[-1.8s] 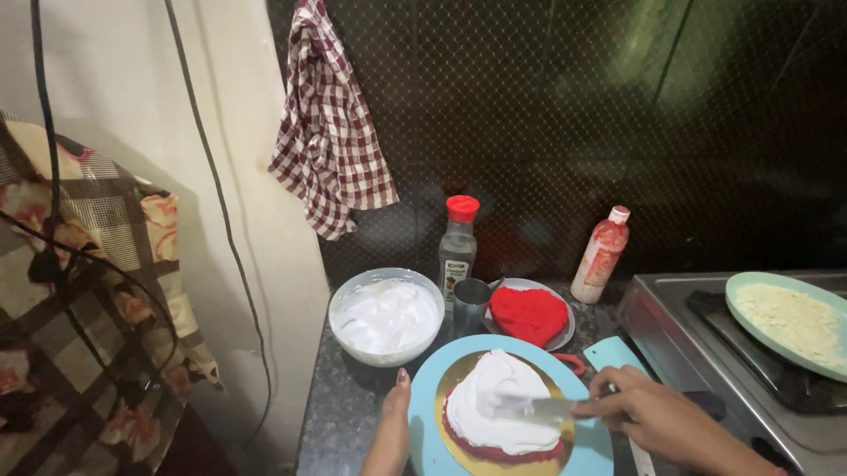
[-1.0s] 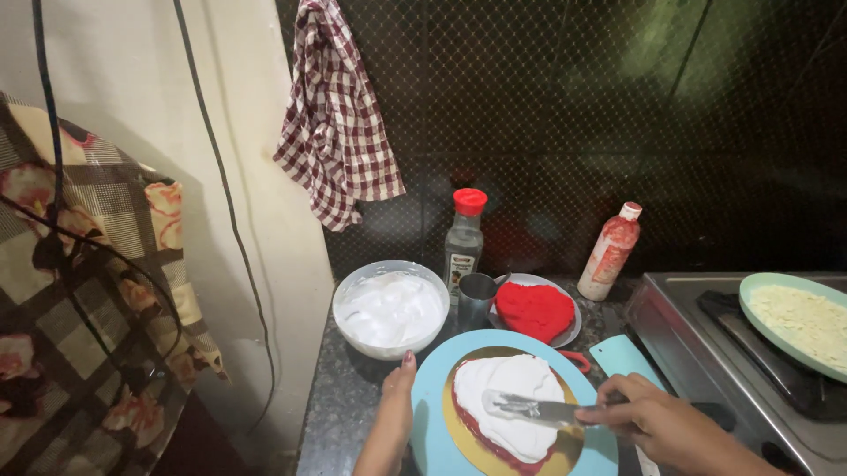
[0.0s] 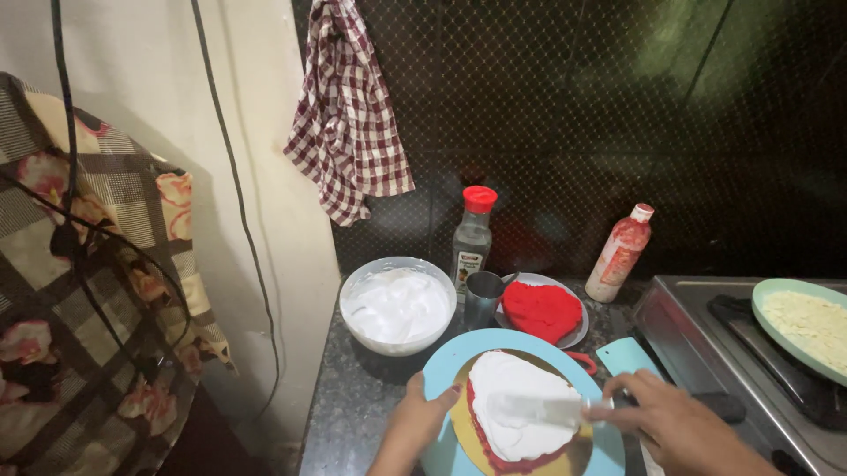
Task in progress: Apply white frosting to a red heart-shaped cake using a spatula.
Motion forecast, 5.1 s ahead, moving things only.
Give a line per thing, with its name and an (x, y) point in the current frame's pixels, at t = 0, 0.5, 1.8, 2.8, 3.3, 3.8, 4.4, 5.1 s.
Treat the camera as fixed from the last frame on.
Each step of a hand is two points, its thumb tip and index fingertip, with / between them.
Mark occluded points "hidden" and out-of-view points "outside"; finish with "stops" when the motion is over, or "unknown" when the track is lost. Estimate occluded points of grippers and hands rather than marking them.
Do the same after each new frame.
metal icing spatula with black handle: (580, 413) (604, 402) (604, 396) (583, 400) (579, 422) (577, 409) (584, 397) (573, 416)
left hand: (456, 390)/(414, 374) (450, 390)/(404, 375) (448, 423)/(413, 415) (440, 422)/(416, 421) (428, 422)/(410, 416) (435, 428)/(416, 421) (435, 446)/(417, 440) (438, 438)/(429, 433)
right hand: (631, 432)/(578, 426) (647, 437)/(615, 415) (662, 445)/(599, 397) (627, 422)/(588, 396) (635, 461)/(575, 432) (631, 452)/(572, 413) (620, 441)/(572, 397) (611, 458)/(566, 423)

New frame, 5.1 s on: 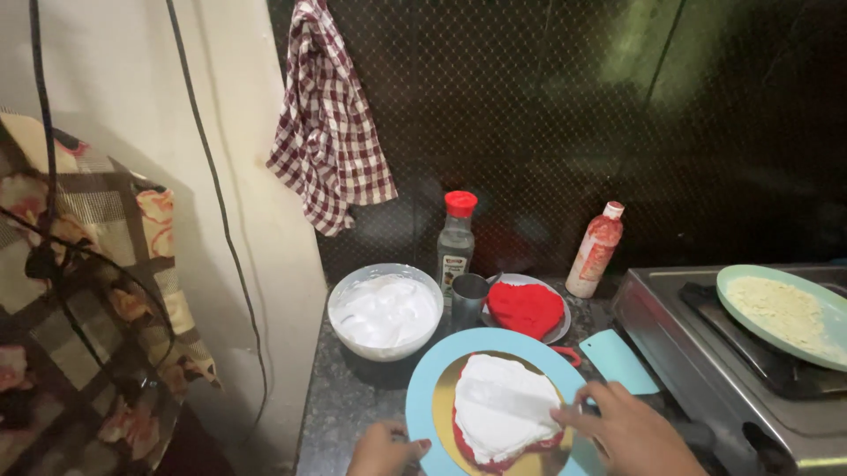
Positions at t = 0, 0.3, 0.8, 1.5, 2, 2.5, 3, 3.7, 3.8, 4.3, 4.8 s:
metal icing spatula with black handle: (553, 411) (562, 402) (581, 397) (601, 406) (585, 404) (598, 402) (597, 394) (584, 428) (588, 398) (591, 389) (599, 387)
left hand: (426, 445)/(417, 442) (423, 440)/(413, 445) (437, 432)/(429, 436) (445, 440)/(425, 405) (434, 437)/(401, 410) (447, 447)/(419, 422) (449, 456)/(418, 434) (454, 460)/(430, 442) (447, 450)/(421, 427) (449, 447)/(425, 420) (437, 435)/(401, 402)
right hand: (591, 449)/(547, 419) (607, 430)/(564, 405) (610, 417)/(573, 398) (637, 433)/(606, 416) (628, 427)/(584, 400) (624, 432)/(585, 394) (621, 418)/(589, 388) (621, 437)/(582, 430) (631, 422)/(583, 408) (623, 411)/(583, 399) (637, 403)/(595, 388)

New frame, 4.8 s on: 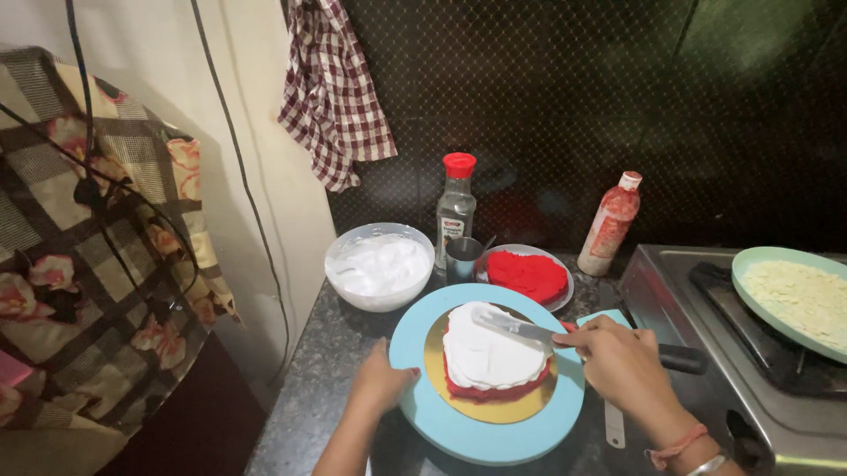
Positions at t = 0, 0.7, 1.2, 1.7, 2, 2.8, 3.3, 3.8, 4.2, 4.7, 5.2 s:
metal icing spatula with black handle: (559, 338) (551, 358) (547, 351) (544, 343) (545, 351) (551, 359) (545, 361) (547, 360) (550, 311) (547, 324) (541, 331)
blue turntable with heart-shaped cake: (488, 368) (493, 367) (490, 362) (490, 361) (489, 360) (490, 360) (489, 361) (492, 358) (496, 343) stops
left hand: (410, 373)/(382, 342) (420, 363)/(385, 329) (414, 370)/(390, 332) (415, 367)/(384, 329) (415, 367)/(384, 329) (417, 369)/(385, 329) (415, 372)/(383, 333) (418, 373)/(385, 334) (428, 317)/(409, 286) (435, 292)/(423, 289) (435, 295)/(419, 295)
right hand: (592, 356)/(555, 340) (573, 375)/(551, 356) (569, 372)/(553, 352) (564, 359)/(555, 346) (567, 369)/(558, 355) (572, 375)/(563, 361) (566, 373)/(556, 366) (570, 378)/(559, 367) (575, 334)/(561, 318) (591, 351)/(555, 329) (569, 363)/(545, 342)

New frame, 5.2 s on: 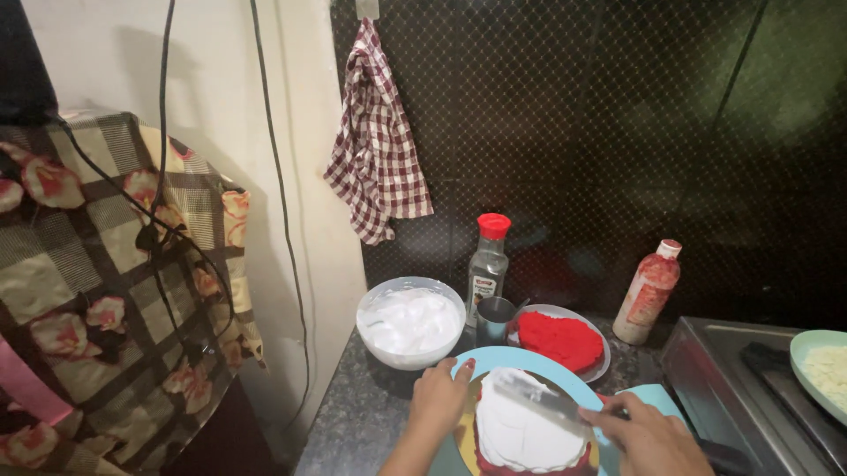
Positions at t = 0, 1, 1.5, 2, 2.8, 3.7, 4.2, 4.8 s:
metal icing spatula with black handle: (580, 413) (584, 419) (584, 422) (581, 423) (578, 426) (580, 419) (581, 430) (543, 328)
blue turntable with heart-shaped cake: (529, 424) (528, 428) (529, 430) (531, 429) (530, 434) (529, 442) (529, 435) (529, 434)
left hand: (468, 364)/(451, 361) (469, 365)/(447, 365) (470, 368)/(444, 367) (473, 375)/(441, 369) (472, 380)/(440, 372) (459, 368)/(435, 373) (452, 364)/(433, 372) (441, 356)/(428, 373)
right hand: (612, 453)/(584, 424) (624, 448)/(589, 429) (619, 448)/(587, 430) (613, 451)/(587, 434) (609, 456)/(581, 433) (611, 442)/(583, 422) (607, 446)/(580, 418) (567, 313)/(543, 323)

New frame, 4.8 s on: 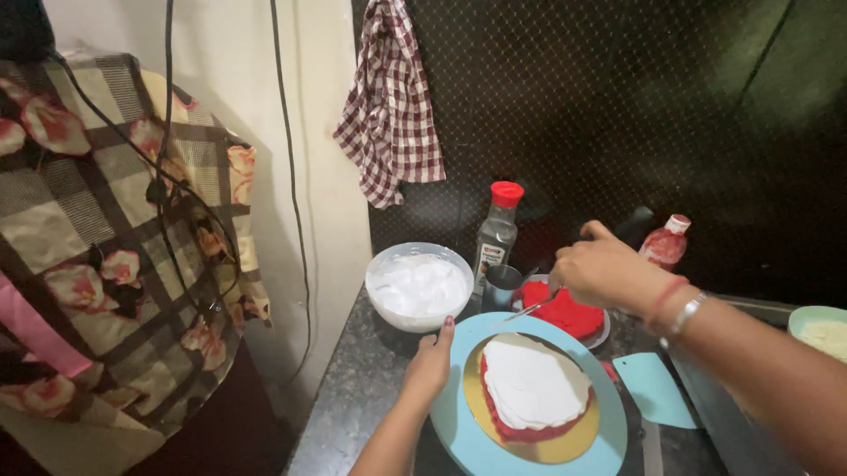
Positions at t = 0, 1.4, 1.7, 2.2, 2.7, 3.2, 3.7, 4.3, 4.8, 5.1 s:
metal icing spatula with black handle: (553, 296) (496, 325) (516, 328) (561, 391) (567, 395) (577, 334) (519, 311) (503, 321) (507, 306) (521, 301)
left hand: (448, 320)/(431, 337) (454, 323)/(434, 345) (453, 327)/(425, 338) (447, 334)/(420, 345) (450, 335)/(421, 348) (447, 333)/(422, 350) (444, 325)/(426, 347) (446, 324)/(434, 350) (449, 329)/(436, 358) (449, 330)/(430, 360)
right hand: (578, 283)/(553, 292) (517, 321)/(510, 333) (546, 330)/(527, 341) (580, 424)/(559, 393) (585, 429)/(563, 398) (633, 340)/(582, 336) (524, 296)/(540, 297) (511, 312)/(526, 314) (522, 301)/(535, 301) (534, 289)/(549, 292)

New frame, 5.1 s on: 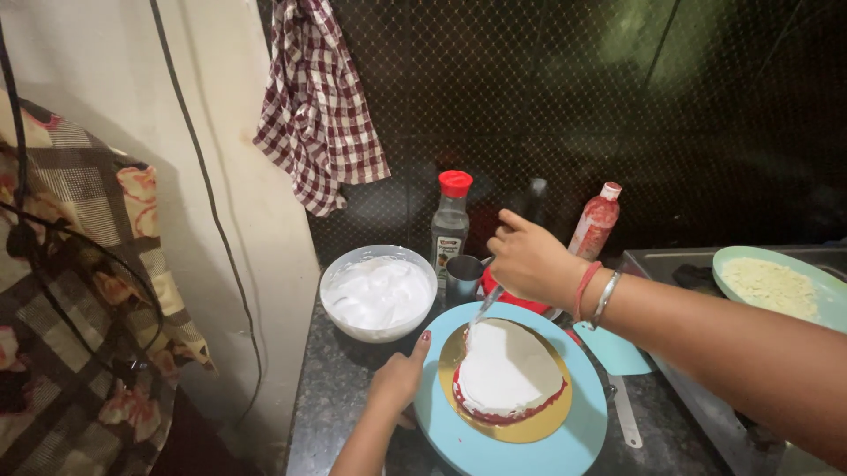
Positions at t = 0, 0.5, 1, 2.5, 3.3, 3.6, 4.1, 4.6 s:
metal icing spatula with black handle: (498, 290) (539, 288) (572, 301) (589, 353) (576, 352) (567, 372) (564, 359) (555, 366)
left hand: (427, 331)/(409, 365) (427, 336)/(406, 372) (428, 338)/(417, 387) (433, 327)/(391, 336) (445, 329)/(403, 336) (441, 324)/(400, 328) (432, 318)/(399, 325) (433, 319)/(401, 329)
right hand: (508, 276)/(522, 276) (545, 266)/(553, 270) (584, 275)/(589, 277) (630, 386)/(585, 353) (602, 377)/(564, 360) (600, 393)/(558, 379) (607, 374)/(565, 353) (598, 384)/(545, 368)

